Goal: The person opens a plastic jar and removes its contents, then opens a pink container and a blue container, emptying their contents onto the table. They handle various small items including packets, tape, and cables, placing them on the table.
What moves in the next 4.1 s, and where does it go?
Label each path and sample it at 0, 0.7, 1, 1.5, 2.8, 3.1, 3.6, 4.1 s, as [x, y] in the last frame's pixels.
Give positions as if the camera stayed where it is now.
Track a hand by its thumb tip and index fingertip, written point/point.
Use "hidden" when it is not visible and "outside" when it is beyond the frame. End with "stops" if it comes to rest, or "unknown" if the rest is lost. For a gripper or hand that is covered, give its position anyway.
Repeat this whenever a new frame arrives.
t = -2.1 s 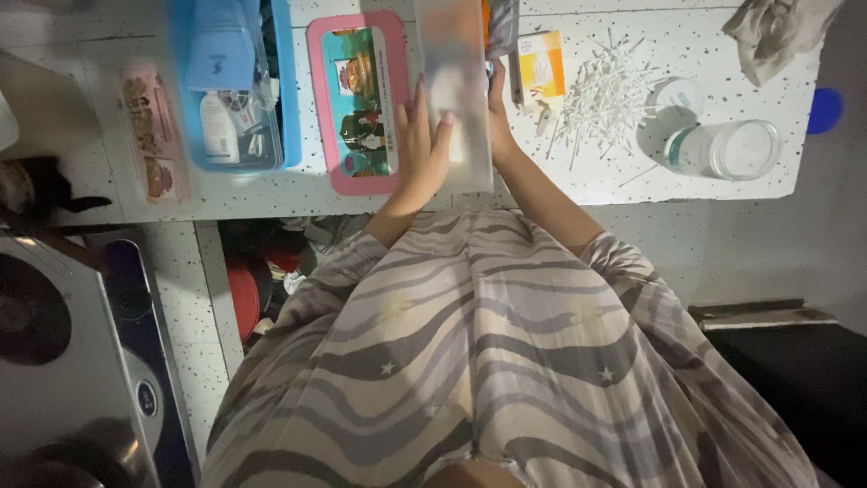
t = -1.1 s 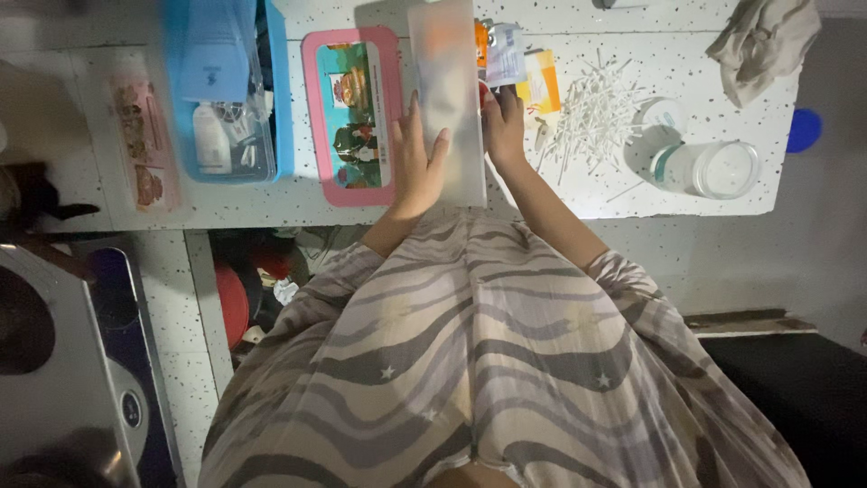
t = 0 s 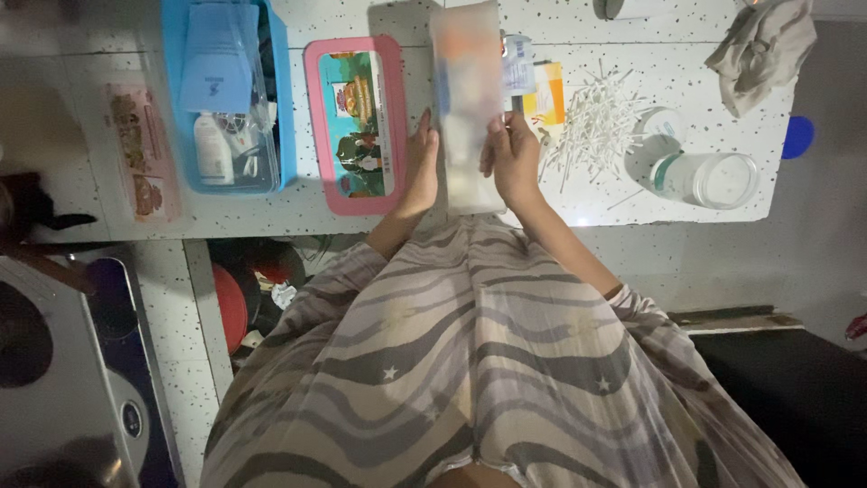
translucent plastic container: [469, 108] [463, 112] [461, 110] [454, 112] [458, 104] [458, 104] [452, 99] [433, 92]
orange sachet strip: [474, 45] [476, 54] [476, 54] [481, 61] [493, 56] [495, 57] [493, 60] [501, 46]
small white bottle: hidden hidden hidden hidden [505, 103] [506, 102] [509, 99] [522, 82]
left hand: [438, 134]/[429, 105] [458, 157]/[429, 107] [454, 158]/[430, 113] [450, 158]/[420, 108] [448, 154]/[424, 104] [449, 152]/[425, 99] [444, 148]/[429, 94] [425, 142]/[405, 92]
right hand: [495, 119]/[489, 130] [474, 120]/[487, 89] [446, 144]/[450, 92] [455, 135]/[449, 101] [451, 188]/[444, 142] [452, 191]/[440, 145] [467, 189]/[451, 139] [480, 187]/[475, 162]

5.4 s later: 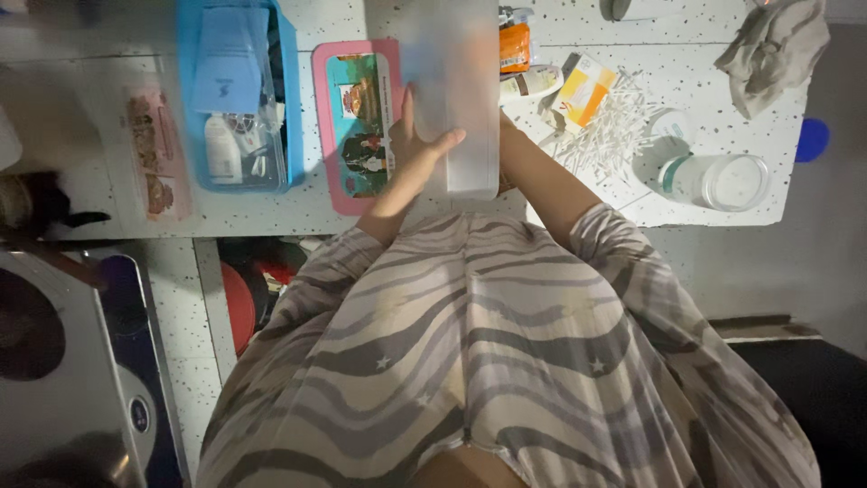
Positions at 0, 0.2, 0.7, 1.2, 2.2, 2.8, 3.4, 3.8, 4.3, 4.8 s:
translucent plastic container: [454, 92] [452, 89] [442, 83] [441, 66] [414, 89] [413, 95] [389, 92] stops
orange sachet strip: [509, 47] [509, 47] [509, 47] [509, 47] [509, 47] [509, 47] [509, 47] [509, 47] outside outside
brown tape roll: hidden hidden hidden hidden [521, 122] [506, 132] stops
left hand: [461, 134]/[410, 83] [459, 133]/[407, 86] [446, 129]/[402, 78] [444, 127]/[402, 70] [382, 128]/[412, 122] [363, 135]/[355, 113] [454, 130]/[449, 80] [499, 114]/[497, 53] [510, 99]/[500, 34] [504, 89]/[489, 32]
right hand: [432, 110]/[429, 79] [435, 107]/[433, 77] [451, 98]/[450, 71] [460, 91]/[459, 55] [463, 124]/[469, 93] [467, 138]/[476, 116] [455, 134]/[458, 108] [528, 81]/[542, 27] [522, 57]/outside [523, 62]/[534, 21]

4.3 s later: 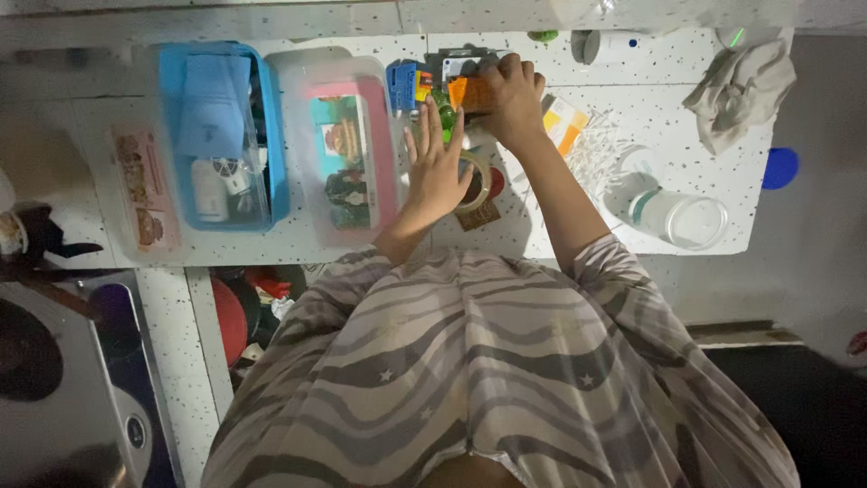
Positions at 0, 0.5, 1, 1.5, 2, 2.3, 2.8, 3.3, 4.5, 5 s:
orange sachet strip: [474, 94] [481, 114] [473, 216] [478, 282] [477, 302] [464, 295] [460, 281] [458, 271] [457, 151] [460, 141]
small red rubber band: hidden hidden hidden hidden hidden hidden hidden hidden [485, 169] [547, 78]
left hand: [471, 165]/[457, 110] [466, 155]/[447, 106] [455, 210]/[466, 175] [464, 251]/[469, 247] [467, 282]/[473, 269] [456, 269]/[456, 257] [446, 257]/[452, 250] [441, 254]/[450, 248] [444, 169]/[447, 150] [456, 182]/[452, 160]
right hand: [483, 124]/[485, 74] [483, 129]/[492, 94] [476, 223]/[472, 196] [478, 256]/[474, 252] [479, 287]/[506, 274] [471, 282]/[508, 269] [474, 285]/[505, 283] [474, 270]/[484, 270] [486, 173]/[495, 169] [550, 77]/[562, 79]

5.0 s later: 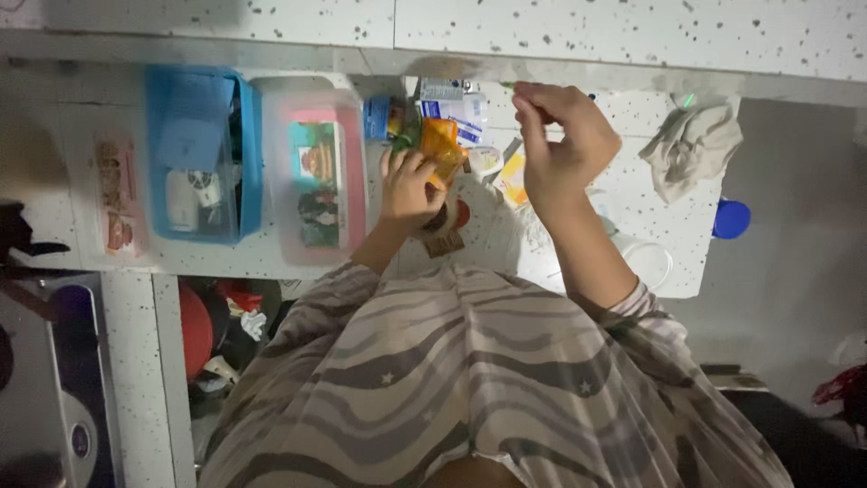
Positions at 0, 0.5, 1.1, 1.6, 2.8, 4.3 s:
translucent plastic container: [183, 157] [183, 157] [183, 157] [183, 157] [183, 157] [284, 152]
orange sachet strip: [440, 146] hidden hidden [459, 174] stops
small red rubber band: [516, 89] [557, 17] [584, 15] hidden hidden hidden
left hand: [437, 187]/[434, 164] [533, 86]/[531, 70] [532, 144]/[518, 76] [473, 222]/[446, 161] [359, 229]/[326, 181] [260, 203]/[222, 169]
right hand: [519, 89]/[529, 92] [566, 38]/[573, 17] [540, 141]/[584, 82] [471, 220]/[505, 169] [372, 239]/[400, 192] [319, 226]/[324, 184]

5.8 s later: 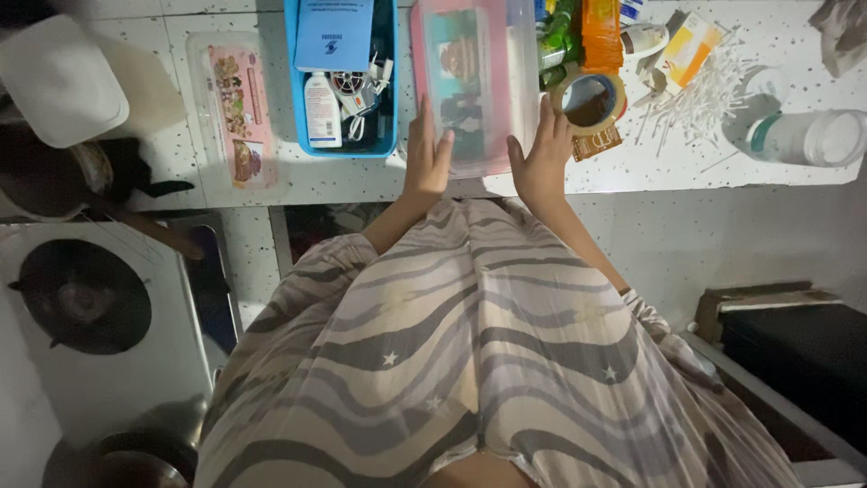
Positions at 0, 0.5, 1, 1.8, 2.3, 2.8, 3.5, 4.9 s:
translucent plastic container: [477, 70] [466, 80] [468, 92] [498, 91] [506, 32] outside outside outside
translucent plastic container: [467, 73] [463, 84] [466, 95] [498, 94] [507, 34] outside outside outside
pink lid with teal label: [461, 84] [454, 94] [456, 104] [497, 79] [515, 31] outside outside outside
left hand: [450, 133]/[423, 96] [448, 131]/[420, 107] [451, 151]/[427, 124] [453, 177]/[442, 125] [455, 94]/[446, 36] outside outside [504, 120]/[461, 54]
right hand: [512, 141]/[548, 98] [537, 111]/[530, 101] [531, 120]/[525, 119] [550, 136]/[533, 124] [606, 37]/[611, 23] outside outside [783, 114]/outside

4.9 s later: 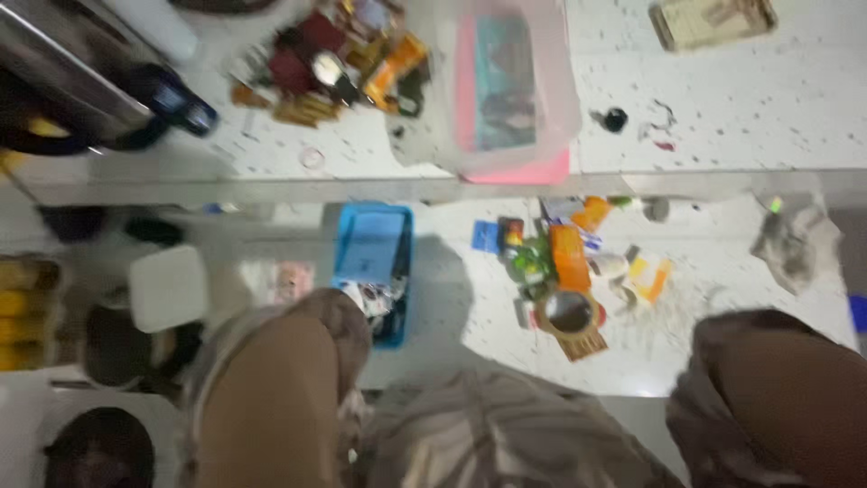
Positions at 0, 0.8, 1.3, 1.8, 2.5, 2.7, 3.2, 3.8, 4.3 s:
blue plastic container: [374, 271] [374, 271] [343, 178] [365, 197] [385, 202] [379, 202] [372, 208] [365, 204] [359, 204]
blue booklet: [370, 247] [370, 247] [370, 247] [311, 186] [367, 182] [366, 189] [387, 203] [396, 185] [393, 186]
left hand: [449, 230]/[406, 187] [406, 231]/[389, 203] [320, 220]/[297, 187] [357, 250]/[330, 214] [396, 255]/[382, 209] [402, 257]/[390, 213] [409, 263]/[393, 217] [395, 240]/[389, 210] [394, 242]/[383, 209]
right hand: [687, 229]/[777, 210] [512, 258]/[569, 219] [377, 249]/[388, 202] [387, 252]/[407, 211] [415, 225]/[433, 195] [408, 225]/[421, 199] [404, 227]/[402, 221] [412, 228]/[422, 203] [414, 231]/[427, 203]

